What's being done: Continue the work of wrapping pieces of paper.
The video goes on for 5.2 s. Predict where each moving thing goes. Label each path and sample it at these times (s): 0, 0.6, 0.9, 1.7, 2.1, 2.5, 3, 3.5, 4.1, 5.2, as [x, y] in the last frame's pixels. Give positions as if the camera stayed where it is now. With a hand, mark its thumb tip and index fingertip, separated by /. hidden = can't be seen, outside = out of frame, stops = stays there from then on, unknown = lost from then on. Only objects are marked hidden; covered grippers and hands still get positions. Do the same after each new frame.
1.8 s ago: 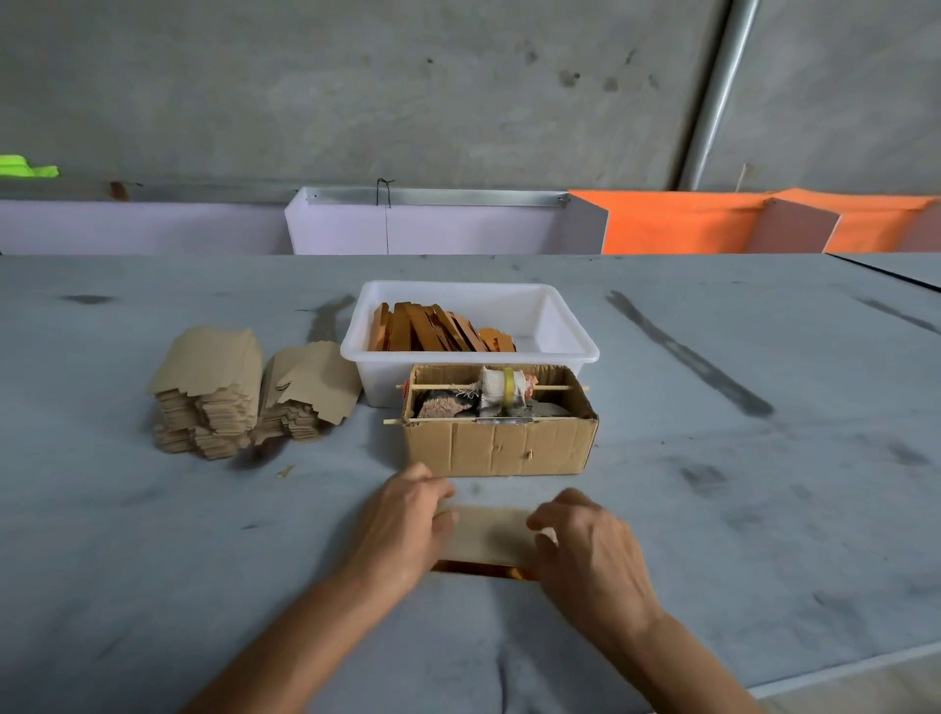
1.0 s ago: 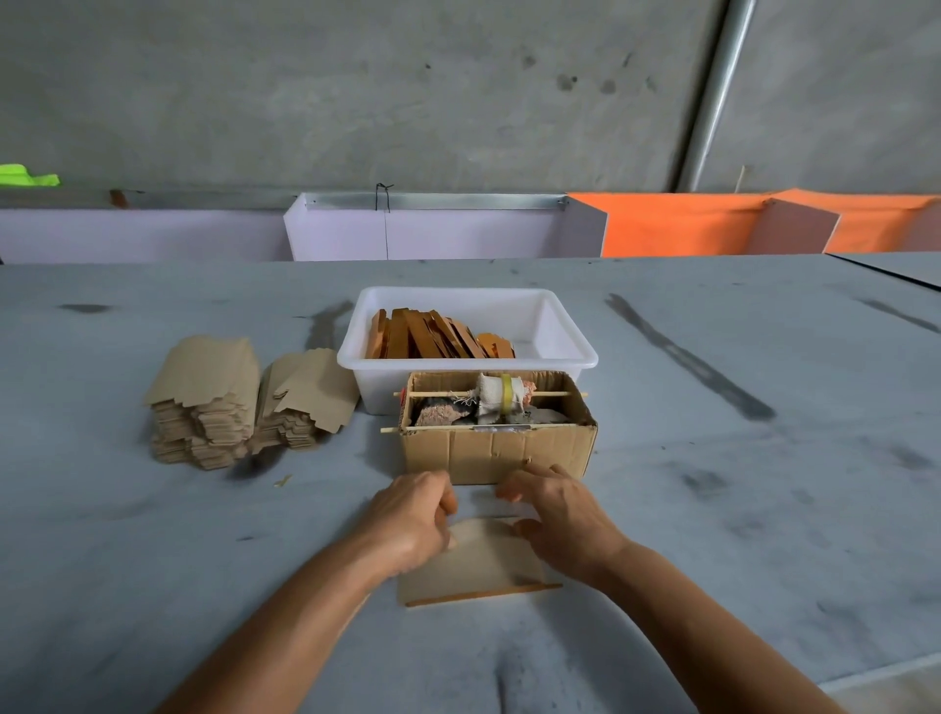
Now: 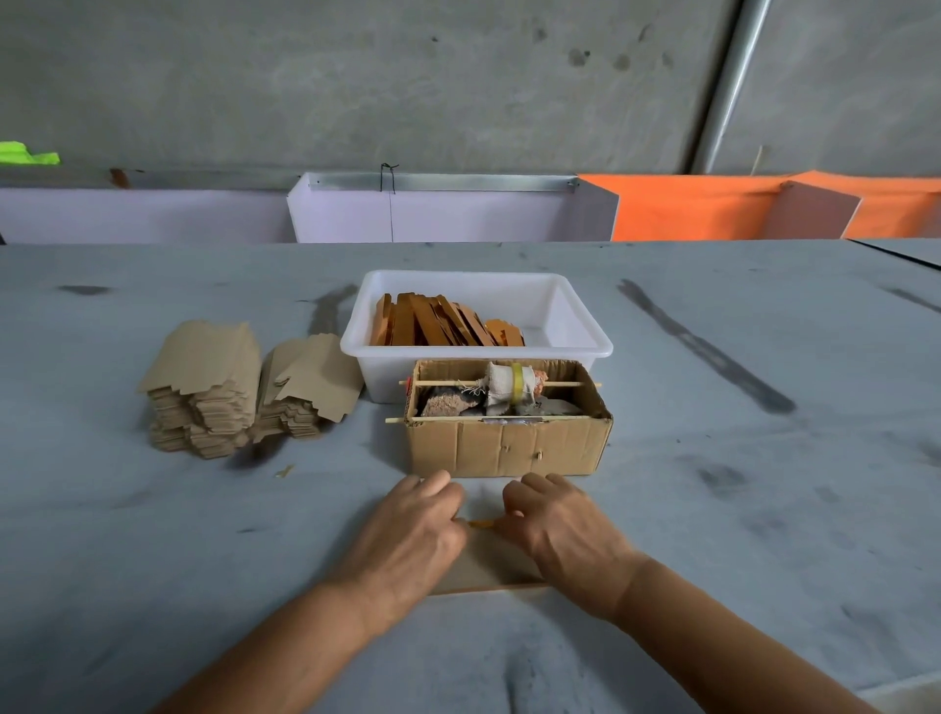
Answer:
gold foil paper box blank: [484, 556] [486, 556] [476, 556] [491, 509] [505, 507] [505, 504] [490, 469] [500, 466] [495, 449] [514, 454]
left hand: [428, 575]/[428, 576] [435, 599]/[438, 586] [412, 568]/[445, 559] [453, 533]/[439, 504] [457, 494]/[450, 496] [473, 507]/[462, 514] [459, 465]/[454, 487] [469, 467]/[463, 476] [466, 464]/[463, 455] [458, 478]/[489, 461]
right hand: [524, 556]/[528, 562] [524, 539]/[504, 539] [554, 546]/[514, 543] [547, 518]/[541, 516] [558, 494]/[557, 491] [559, 481]/[562, 473] [551, 475]/[550, 472] [544, 478]/[548, 484] [529, 480]/[551, 478] [549, 473]/[548, 458]

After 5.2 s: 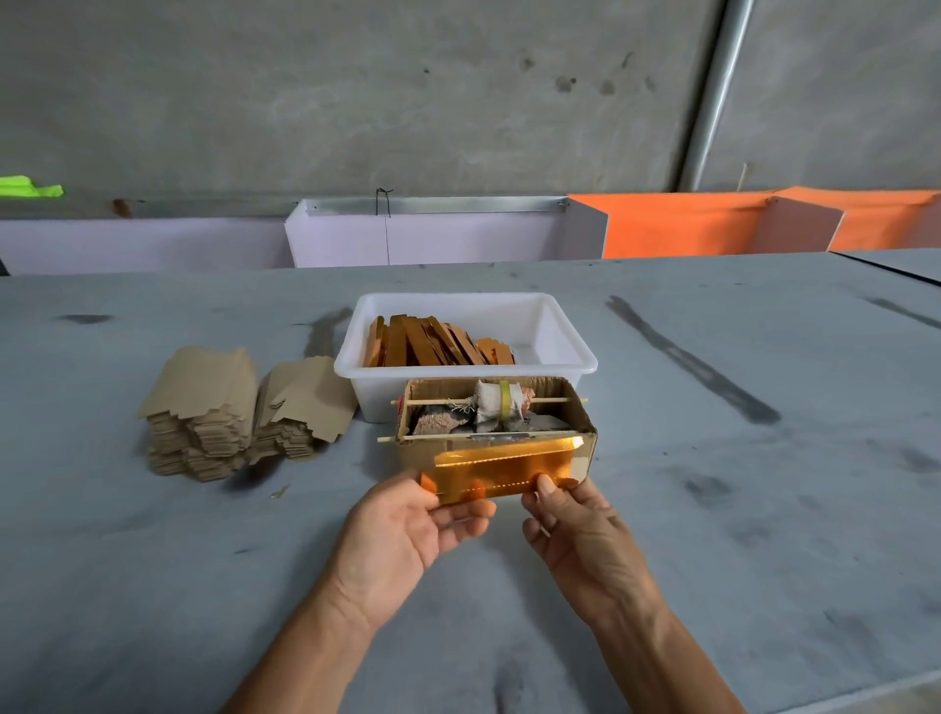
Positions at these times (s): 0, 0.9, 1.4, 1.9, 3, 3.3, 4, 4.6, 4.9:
gold foil paper box blank: [500, 470] [490, 509] [499, 511] [510, 510] [457, 437] [453, 457] [454, 459] [459, 461] [466, 463]
left hand: [446, 494]/[475, 476] [492, 522]/[489, 499] [501, 541]/[494, 520] [503, 553]/[492, 508] [453, 445]/[444, 439] [448, 465]/[441, 465] [447, 465]/[444, 464] [452, 466]/[447, 465] [461, 469]/[456, 465]
right hand: [533, 486]/[533, 473] [506, 520]/[496, 510] [507, 532]/[507, 532] [516, 518]/[524, 528] [552, 420]/[537, 430] [520, 404]/[530, 408] [509, 422]/[525, 412] [499, 417]/[520, 399] [508, 414]/[519, 403]

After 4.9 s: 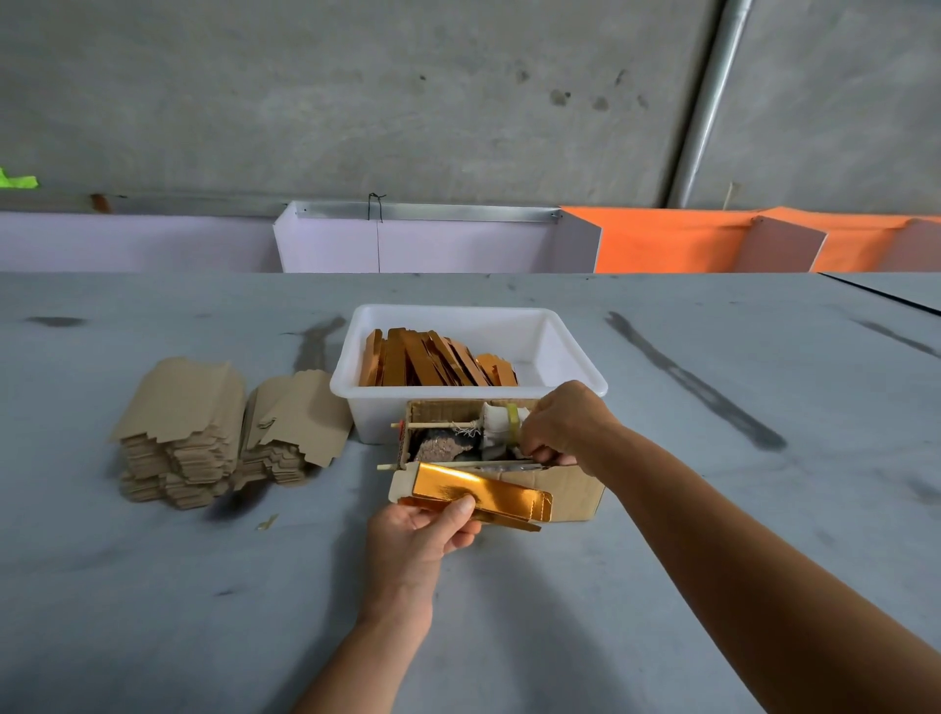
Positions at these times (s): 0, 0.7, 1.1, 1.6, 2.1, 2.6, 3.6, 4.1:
right hand: [516, 439]/[526, 427] [520, 455]/[539, 428] [520, 468]/[545, 453] [519, 470]/[547, 460] [525, 490]/[546, 481] [497, 518]/[520, 506] [480, 532]/[485, 518] [478, 534]/[479, 510]

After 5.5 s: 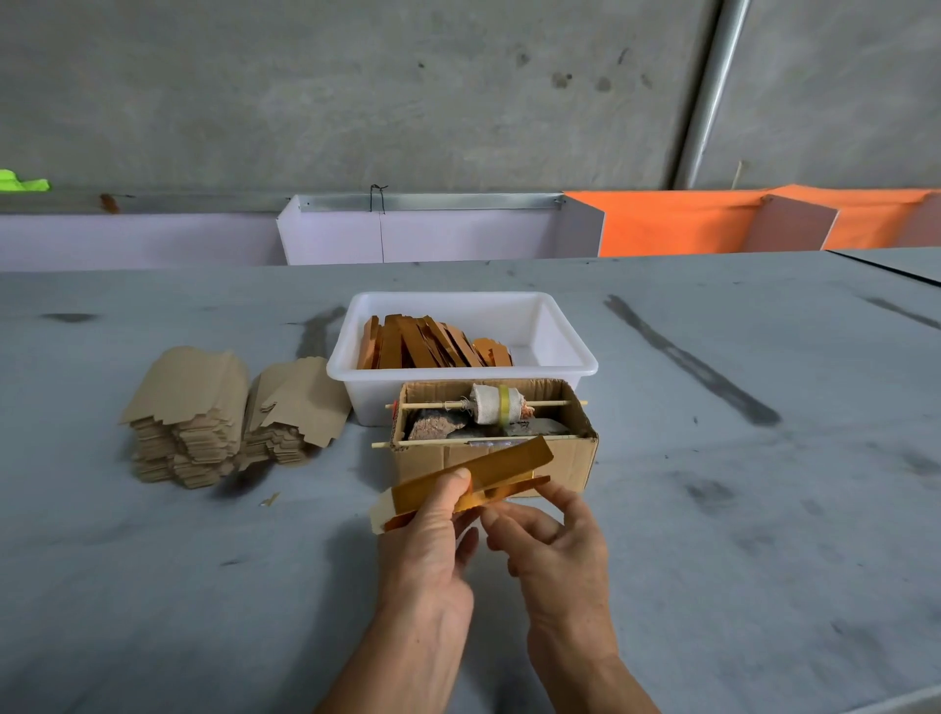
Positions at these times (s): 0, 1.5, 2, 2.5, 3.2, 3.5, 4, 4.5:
gold foil paper box blank: [466, 481] [510, 496] [504, 488] [492, 414] [494, 332] [476, 350] [495, 354] [495, 354]
left hand: [464, 467]/[450, 469] [506, 510]/[495, 505] [470, 488]/[463, 487] [440, 425]/[445, 431] [430, 359]/[432, 342] [409, 363]/[407, 341] [270, 415]/[269, 371] [272, 425]/[266, 387]
right hand: [479, 504]/[525, 471] [511, 506]/[515, 505] [549, 472]/[539, 490] [482, 420]/[491, 426] [509, 337]/[504, 337] [481, 330]/[482, 343] [296, 415]/[297, 410] [301, 432]/[299, 436]

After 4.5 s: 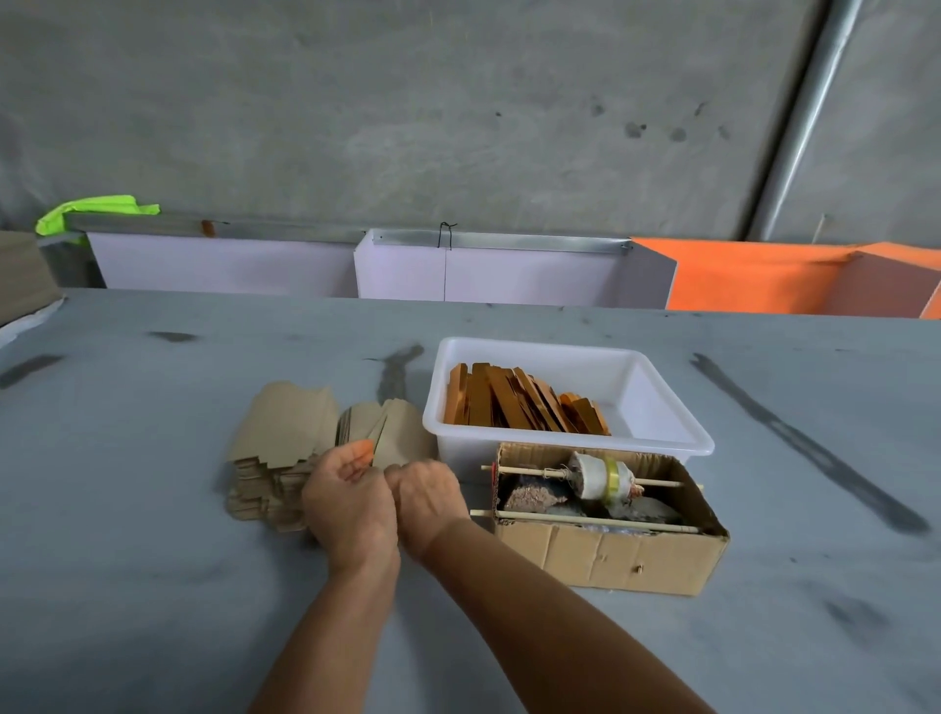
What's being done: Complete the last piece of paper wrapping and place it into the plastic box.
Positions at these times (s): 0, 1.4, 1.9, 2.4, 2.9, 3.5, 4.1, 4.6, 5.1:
gold foil paper box blank: [400, 433] [597, 567] [611, 671] [604, 663] [619, 666] [618, 670] [605, 656] [592, 678] [586, 684]
left hand: [369, 477]/[369, 438] [518, 533]/[530, 522] outside [561, 677]/[551, 685] [567, 689]/[591, 713] outside [582, 606]/[561, 551] [558, 600]/[561, 598] [552, 610]/[561, 604]
right hand: [393, 486]/[389, 488] [634, 540]/[637, 540] outside [649, 654]/[643, 660] [646, 663]/[646, 663] outside [627, 628]/[613, 588] [630, 626]/[617, 619] [626, 621]/[603, 624]

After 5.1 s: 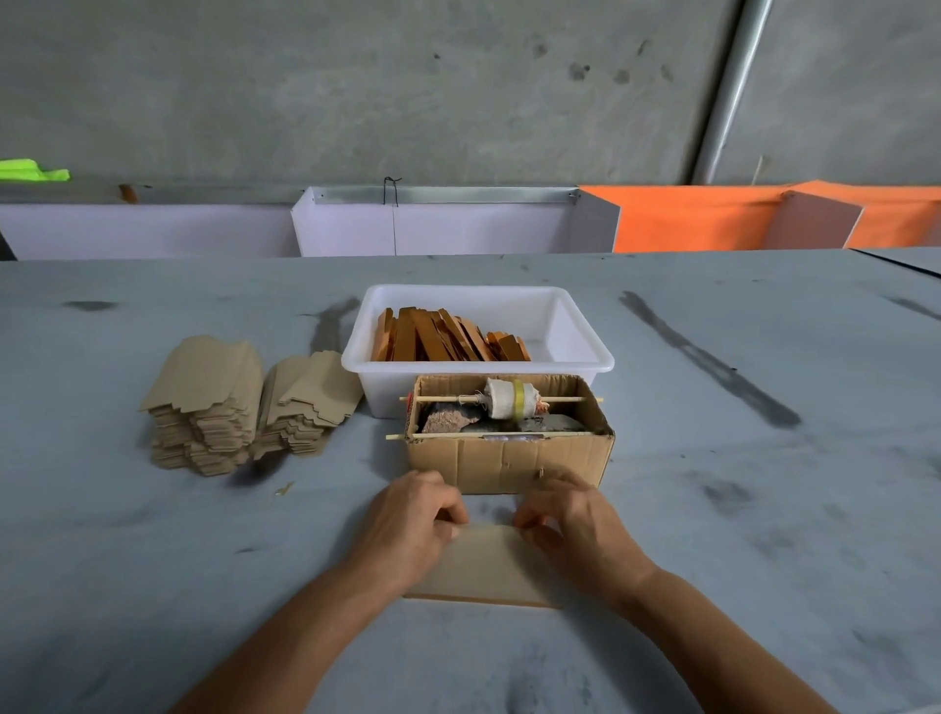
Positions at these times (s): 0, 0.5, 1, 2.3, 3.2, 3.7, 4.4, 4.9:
gold foil paper box blank: [487, 565] [493, 571] [506, 571] [483, 503] [503, 496] [500, 482] [495, 487] [497, 478]
left hand: [463, 513]/[471, 507] [431, 588]/[434, 582] [474, 538]/[474, 521] [432, 502]/[431, 493] [464, 498]/[461, 507] [462, 489]/[463, 490] [459, 501]/[455, 497] [472, 483]/[442, 465]
right hand: [527, 515]/[508, 520] [542, 566]/[548, 580] [535, 611]/[533, 595] [567, 493]/[566, 482] [558, 501]/[554, 501] [562, 494]/[551, 493] [544, 521]/[544, 524] [536, 507]/[571, 466]

